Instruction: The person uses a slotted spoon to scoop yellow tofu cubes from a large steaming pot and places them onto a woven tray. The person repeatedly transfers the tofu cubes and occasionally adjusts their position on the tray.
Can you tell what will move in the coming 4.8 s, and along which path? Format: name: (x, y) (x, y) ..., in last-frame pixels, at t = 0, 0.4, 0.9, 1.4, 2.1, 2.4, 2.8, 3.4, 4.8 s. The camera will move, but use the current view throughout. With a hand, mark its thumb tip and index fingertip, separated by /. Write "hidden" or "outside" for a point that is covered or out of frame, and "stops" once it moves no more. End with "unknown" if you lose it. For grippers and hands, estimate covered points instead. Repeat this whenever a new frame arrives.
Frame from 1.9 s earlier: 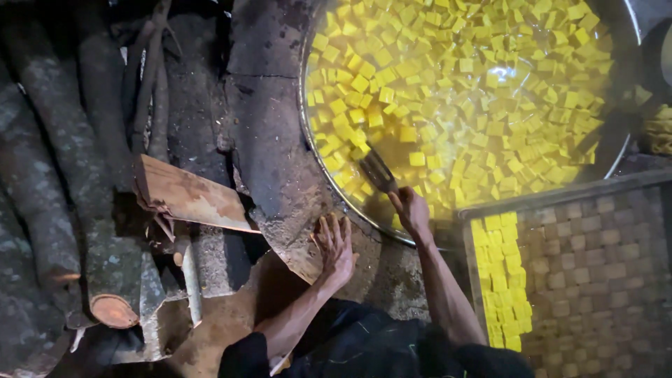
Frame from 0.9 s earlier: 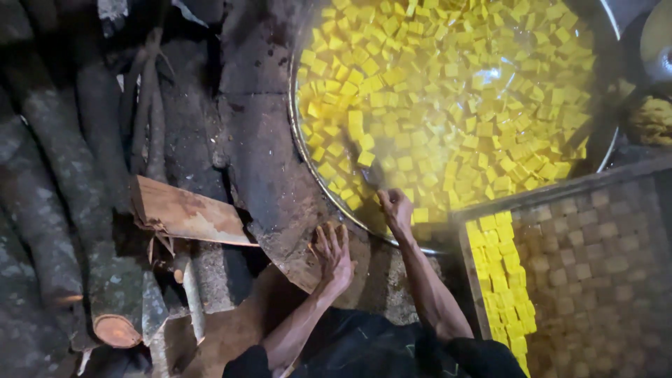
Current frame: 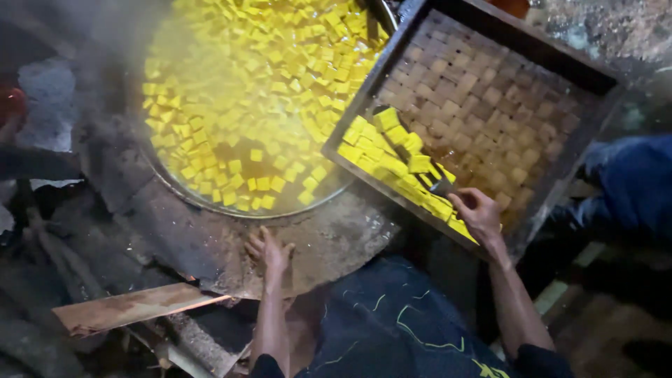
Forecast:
slotted metal spoon: (413, 155) (496, 195) (522, 211) (560, 199) (564, 217) (565, 213) (562, 213) (559, 197) (286, 163)
scoop of yellow tofu cubes: (405, 141) (486, 184) (485, 213) (491, 222) (483, 220) (485, 218) (485, 221) (486, 209) (486, 209)
left hand: (293, 246)/(263, 227) (319, 218)/(298, 205) (416, 197)/(411, 181) (508, 216)/(521, 202) (501, 225)/(502, 210) (506, 223)/(507, 206) (485, 211)/(484, 198) (468, 186)/(480, 170) (285, 243)/(249, 235)
right hand: (450, 197)/(454, 194) (536, 247)/(542, 244) (567, 259)/(583, 257) (580, 259)/(588, 260) (576, 274)/(574, 274) (574, 271)/(573, 272) (573, 271)/(571, 272) (569, 255)/(567, 256) (331, 193)/(336, 196)

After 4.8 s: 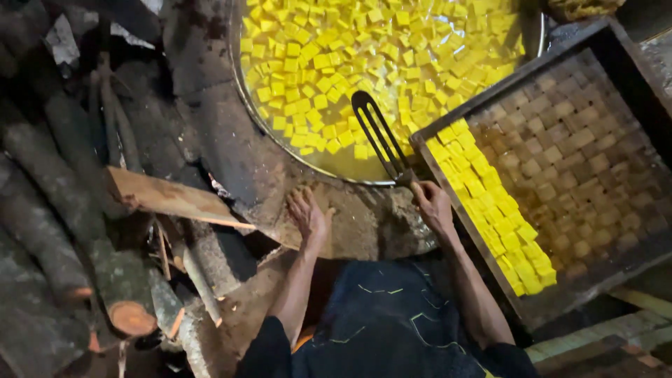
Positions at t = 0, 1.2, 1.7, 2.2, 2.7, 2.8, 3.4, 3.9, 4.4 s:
slotted metal spoon: (382, 136) (372, 136) (355, 147) (324, 100) (367, 135) (372, 138) (339, 92) (368, 137) (355, 101)
scoop of yellow tofu cubes: hidden hidden hidden (307, 77) (368, 132) (363, 122) (338, 84) (367, 127) (349, 78)
left hand: (334, 209)/(306, 187) (332, 207)/(302, 185) (326, 207)/(299, 180) stops
right hand: (414, 185)/(414, 189) (401, 178)/(402, 183) (378, 179)/(386, 182) (355, 142)/(358, 144) (387, 169)/(396, 174) (384, 161)/(394, 168) (361, 139)/(362, 144) (381, 166)/(387, 171) (366, 137)/(368, 140)

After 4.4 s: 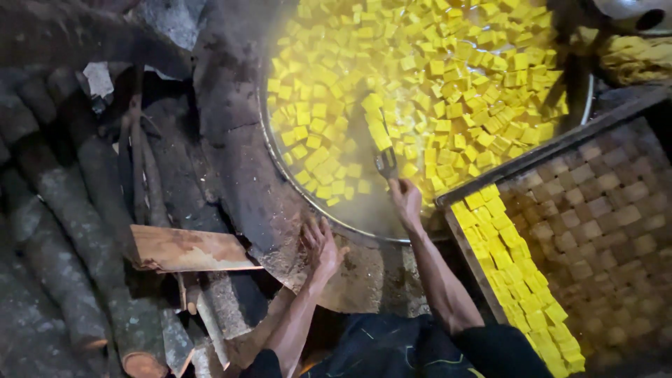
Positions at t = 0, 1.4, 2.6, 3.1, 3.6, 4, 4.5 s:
slotted metal spoon: (380, 142) (540, 248) (358, 163) (349, 160) (373, 168) (335, 122) (541, 226)
scoop of yellow tofu cubes: (376, 122) (498, 201) (509, 193) (509, 193) (509, 193) (509, 193) hidden
scoop of yellow tofu cubes: hidden hidden (347, 153) (337, 150) (365, 159) (333, 116) (535, 201)
left hand: (348, 249)/(321, 218) (479, 195)/(502, 181) (354, 256)/(327, 220) (355, 256)/(328, 221) (350, 254)/(330, 219) (353, 258)/(332, 222) (393, 225)/(386, 201)
right hand: (391, 180)/(393, 182) (551, 296)/(563, 291) (379, 185)/(388, 185) (375, 184)/(383, 182) (391, 191)/(399, 193) (368, 168)/(370, 166) (562, 283)/(574, 280)

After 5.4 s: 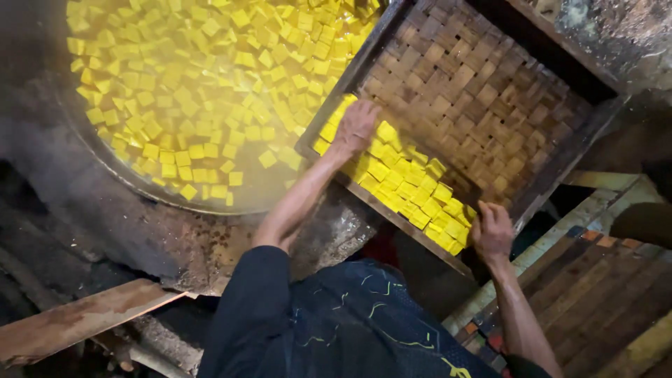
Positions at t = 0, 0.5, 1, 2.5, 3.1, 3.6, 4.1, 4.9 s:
slotted metal spoon: (441, 168) (457, 144) (263, 178) (452, 175) (503, 211) (556, 208) (435, 153) (232, 131)
scoop of yellow tofu cubes: (386, 134) (374, 117) (374, 117) hidden hidden hidden hidden hidden
scoop of yellow tofu cubes: hidden hidden hidden (445, 177) (496, 214) (482, 203) (478, 202) hidden
left hand: (371, 124)/(380, 106) (368, 171)/(379, 150) (256, 243)/(220, 229) (264, 221)/(237, 208) (418, 175)/(421, 156) (485, 207)/(497, 198) (351, 206)/(344, 186) (269, 242)/(226, 229)
right hand: (479, 213)/(482, 198) (466, 215)/(474, 203) (305, 196)/(318, 191) (495, 230)/(505, 224) (544, 262)/(552, 253) (578, 275)/(592, 268) (460, 220)/(462, 215) (263, 161)/(274, 153)

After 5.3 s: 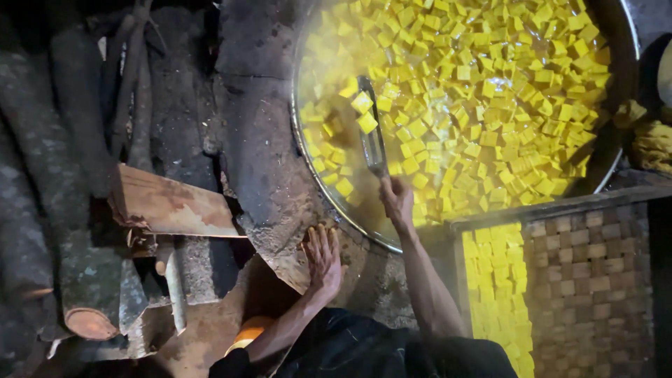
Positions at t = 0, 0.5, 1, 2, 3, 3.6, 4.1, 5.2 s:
slotted metal spoon: (371, 126) (403, 185) (405, 165) (547, 262) (552, 287) (425, 204) (384, 190) (381, 171)
scoop of yellow tofu cubes: (362, 107) (404, 184) (403, 144) (549, 241) (535, 238) (526, 239) stops
left hand: (346, 266)/(331, 229) (348, 264)/(332, 227) (348, 265)/(333, 228) (399, 238)/(396, 212) (505, 239)/(534, 236) (347, 258)/(333, 219) (345, 258)/(328, 218) (344, 248)/(334, 209)
right hand: (384, 181)/(383, 187) (417, 230)/(421, 233) (410, 205)/(410, 207) (541, 324)/(544, 321) (548, 345)/(560, 344) (446, 268)/(450, 263) (398, 216)/(397, 227) (392, 201)/(394, 201)

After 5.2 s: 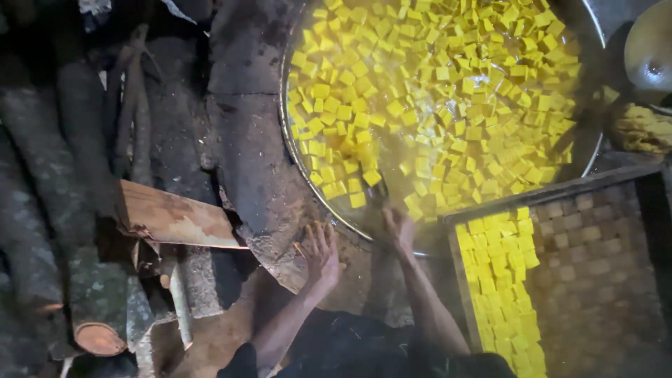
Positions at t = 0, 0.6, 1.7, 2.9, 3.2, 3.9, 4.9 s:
slotted metal spoon: (372, 183) (489, 217) (577, 361) (580, 351) (561, 312) (393, 204) (375, 145)
scoop of yellow tofu cubes: (368, 166) (493, 202) (533, 304) (540, 301) (529, 282) stops
left hand: (342, 264)/(327, 226) (340, 258)/(324, 222) (512, 283)/(525, 277) (517, 285)/(536, 277) (440, 275)/(444, 261) (343, 250)/(321, 215) (343, 250)/(321, 212)
right hand: (386, 211)/(388, 212) (503, 290)/(508, 285) outside outside (566, 369)/(579, 367) (411, 241)/(419, 246) (385, 196)/(387, 196)

